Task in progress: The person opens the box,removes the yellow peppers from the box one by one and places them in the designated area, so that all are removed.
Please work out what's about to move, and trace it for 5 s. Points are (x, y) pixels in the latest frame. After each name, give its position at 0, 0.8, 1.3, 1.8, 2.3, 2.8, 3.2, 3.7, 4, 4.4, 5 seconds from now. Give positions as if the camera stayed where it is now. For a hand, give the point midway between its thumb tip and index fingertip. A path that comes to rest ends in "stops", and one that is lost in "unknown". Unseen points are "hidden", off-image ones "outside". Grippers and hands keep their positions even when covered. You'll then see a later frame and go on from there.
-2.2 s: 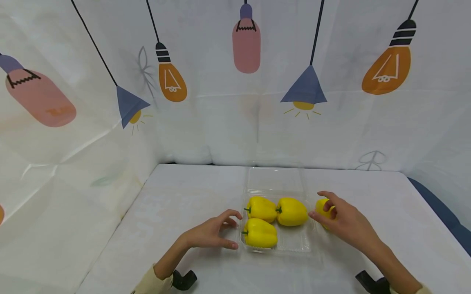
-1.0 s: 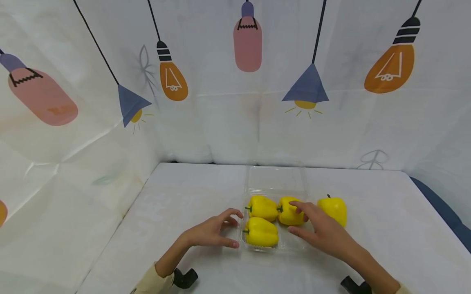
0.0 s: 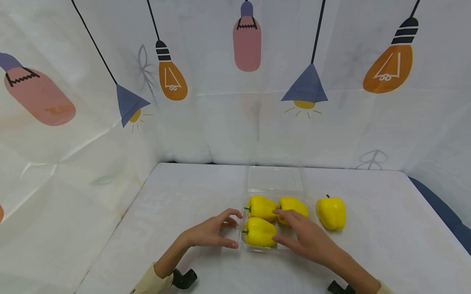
right hand: (274, 228) (266, 231) (262, 233) stops

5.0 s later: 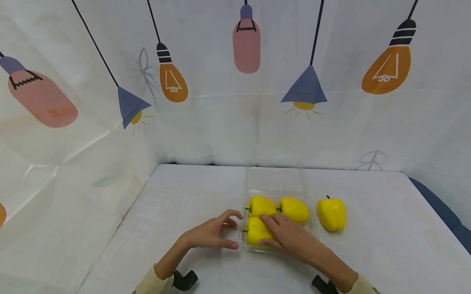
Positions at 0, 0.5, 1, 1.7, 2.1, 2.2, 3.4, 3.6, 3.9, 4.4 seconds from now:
yellow bell pepper: (262, 231) (260, 232) (260, 231) (261, 231) (262, 230) (261, 230) (262, 230) (263, 230) (265, 230) (271, 225)
right hand: (261, 233) (260, 235) (259, 234) (260, 232) (261, 230) (261, 229) (263, 227) (264, 227) (265, 227) (272, 222)

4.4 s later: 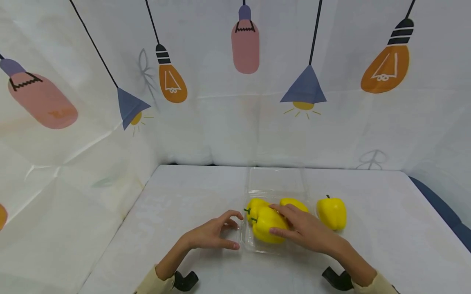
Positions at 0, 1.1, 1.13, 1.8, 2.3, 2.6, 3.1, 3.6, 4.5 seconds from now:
yellow bell pepper: (271, 225) (302, 209) (303, 209) (324, 200) (340, 196) (349, 195) (358, 195) (362, 199) (362, 210)
right hand: (271, 222) (304, 207) (306, 207) (330, 197) (345, 196) (355, 195) (366, 194) (371, 196) (373, 206)

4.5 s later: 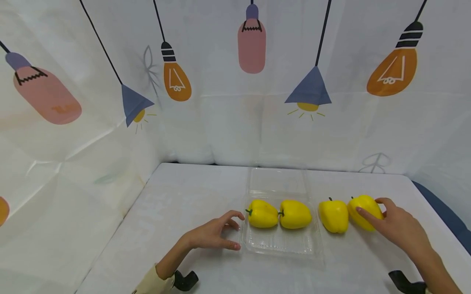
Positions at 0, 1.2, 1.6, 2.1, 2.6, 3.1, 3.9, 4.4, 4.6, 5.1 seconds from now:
right hand: (376, 210) (373, 214) (373, 216) (374, 214) (368, 210) (356, 208) (331, 207) (319, 207) (316, 207) (307, 208)

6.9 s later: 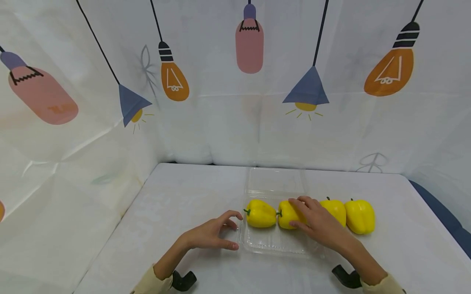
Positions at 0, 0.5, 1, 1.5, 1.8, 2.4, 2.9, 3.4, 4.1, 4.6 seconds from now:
yellow bell pepper: (294, 215) (294, 216) (295, 217) (296, 217) (297, 215) (302, 211) (309, 211) (317, 209) (330, 213) (341, 218)
right hand: (291, 215) (292, 218) (291, 219) (293, 217) (294, 216) (301, 215) (309, 213) (318, 210) (332, 214) (344, 217)

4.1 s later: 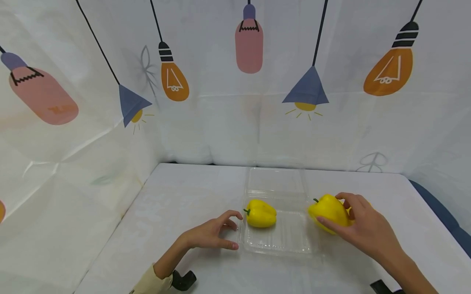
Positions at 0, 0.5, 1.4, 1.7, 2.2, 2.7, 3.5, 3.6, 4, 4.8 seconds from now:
yellow bell pepper: (330, 212) (341, 218) (348, 231) (347, 236) (345, 241) (344, 247) stops
right hand: (332, 213) (343, 216) (352, 226) (352, 231) (351, 235) (349, 239) (348, 241) (348, 242) (347, 243) (348, 236)

